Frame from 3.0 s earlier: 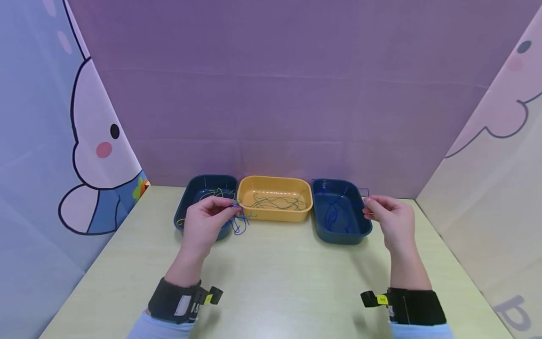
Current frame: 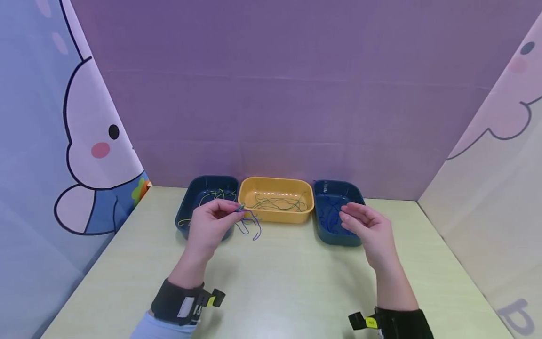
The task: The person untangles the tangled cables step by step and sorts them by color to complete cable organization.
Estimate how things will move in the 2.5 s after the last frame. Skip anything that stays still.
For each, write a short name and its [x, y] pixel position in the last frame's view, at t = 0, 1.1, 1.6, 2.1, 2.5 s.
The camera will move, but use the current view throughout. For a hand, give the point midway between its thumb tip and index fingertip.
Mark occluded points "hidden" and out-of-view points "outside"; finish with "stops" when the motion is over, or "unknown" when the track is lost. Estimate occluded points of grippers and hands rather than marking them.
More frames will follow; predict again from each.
thin blue cable: [250, 222] [267, 228] [271, 225] [275, 223] [286, 216]
thin green cable: [247, 218] [262, 227] [268, 230] [268, 229] [265, 220]
left hand: [240, 208] [255, 217] [259, 219] [260, 220] [250, 212]
right hand: [337, 210] [276, 235] [280, 234] [291, 228] [305, 222]

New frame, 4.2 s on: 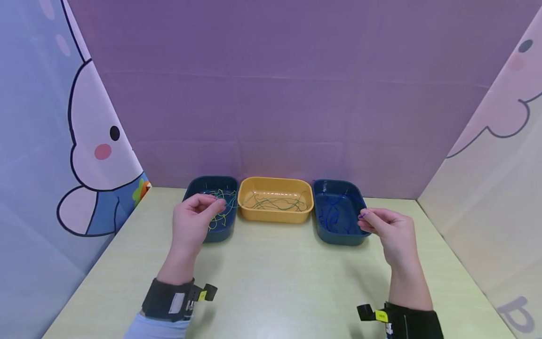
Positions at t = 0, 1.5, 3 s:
right hand: [354, 209] [342, 198] [335, 196]

